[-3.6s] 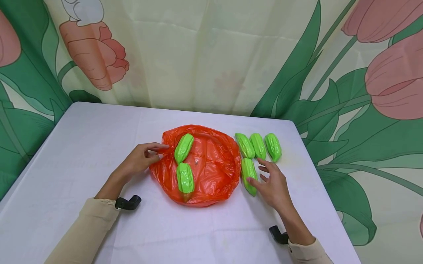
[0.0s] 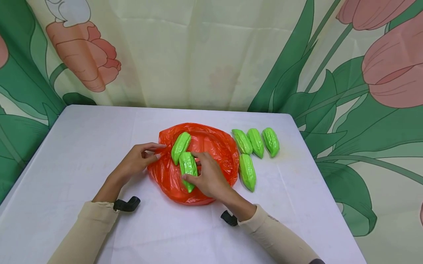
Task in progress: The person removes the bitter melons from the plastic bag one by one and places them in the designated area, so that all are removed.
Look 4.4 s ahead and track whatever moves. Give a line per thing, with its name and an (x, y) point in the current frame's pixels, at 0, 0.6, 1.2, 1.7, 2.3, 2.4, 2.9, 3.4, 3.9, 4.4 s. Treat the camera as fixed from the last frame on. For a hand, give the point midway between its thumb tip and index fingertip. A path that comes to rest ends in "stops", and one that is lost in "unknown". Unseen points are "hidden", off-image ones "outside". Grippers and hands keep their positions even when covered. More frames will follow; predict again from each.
green bitter melon: (188, 171) (201, 164) (218, 159) (236, 155) (257, 155) (259, 156) (264, 162) (264, 170) stops
right hand: (188, 165) (202, 157) (220, 152) (240, 148) (261, 148) (262, 148) (268, 155) (266, 162) stops

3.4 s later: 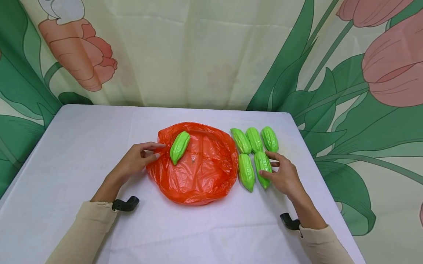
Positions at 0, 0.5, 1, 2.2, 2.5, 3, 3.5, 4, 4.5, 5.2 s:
right hand: (265, 162) (264, 162) (264, 161) (249, 145) (231, 144) (205, 138) (189, 134) (183, 139) (181, 141) (183, 144)

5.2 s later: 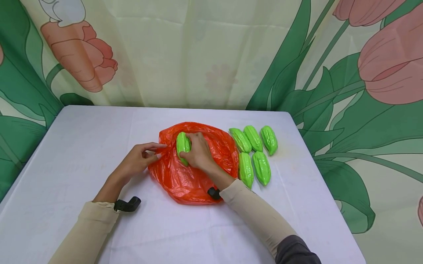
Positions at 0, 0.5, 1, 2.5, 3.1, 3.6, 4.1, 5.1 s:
green bitter melon: (183, 149) (183, 149) (184, 146) (221, 141) (239, 142) (254, 143) (270, 145) (277, 163)
right hand: (184, 143) (184, 145) (184, 142) (222, 138) (243, 139) (258, 140) (276, 142) (282, 161)

